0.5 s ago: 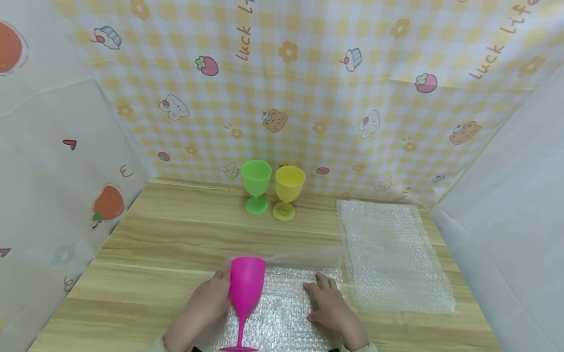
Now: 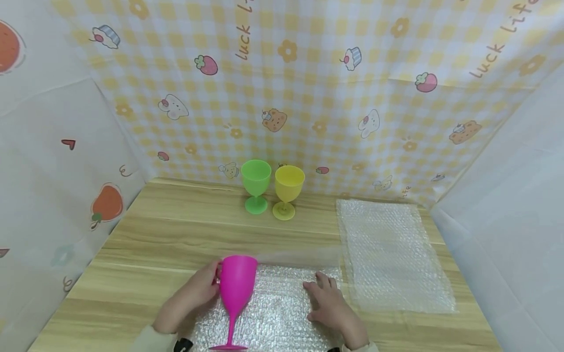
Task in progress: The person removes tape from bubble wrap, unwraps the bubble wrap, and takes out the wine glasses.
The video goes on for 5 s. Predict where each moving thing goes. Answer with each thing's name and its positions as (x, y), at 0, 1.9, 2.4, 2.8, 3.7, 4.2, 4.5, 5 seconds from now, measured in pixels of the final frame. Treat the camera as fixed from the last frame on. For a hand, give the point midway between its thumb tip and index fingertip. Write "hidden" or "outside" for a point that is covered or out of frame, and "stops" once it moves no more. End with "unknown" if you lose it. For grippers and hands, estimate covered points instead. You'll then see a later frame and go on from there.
pink plastic wine glass: (236, 294) (236, 296) (242, 296) (252, 296) (235, 258) (222, 216) (216, 217) (220, 212)
left hand: (217, 275) (214, 271) (230, 328) (242, 336) (228, 289) (226, 238) (220, 227) (222, 236)

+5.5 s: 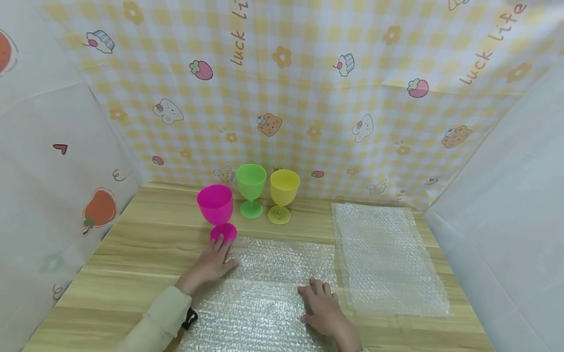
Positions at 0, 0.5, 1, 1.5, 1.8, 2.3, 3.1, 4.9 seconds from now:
pink plastic wine glass: (218, 212) (216, 200) (213, 185) stops
clear bubble wrap sheet: (264, 299) (264, 299) (264, 299) (264, 299) (264, 298) (263, 298) (246, 298) (376, 271)
left hand: (229, 250) (224, 235) (221, 227) (219, 235) (213, 249) (201, 305) (182, 291) (333, 314)
right hand: (296, 308) (296, 307) (296, 307) (296, 307) (296, 307) (296, 306) (324, 272) (450, 284)

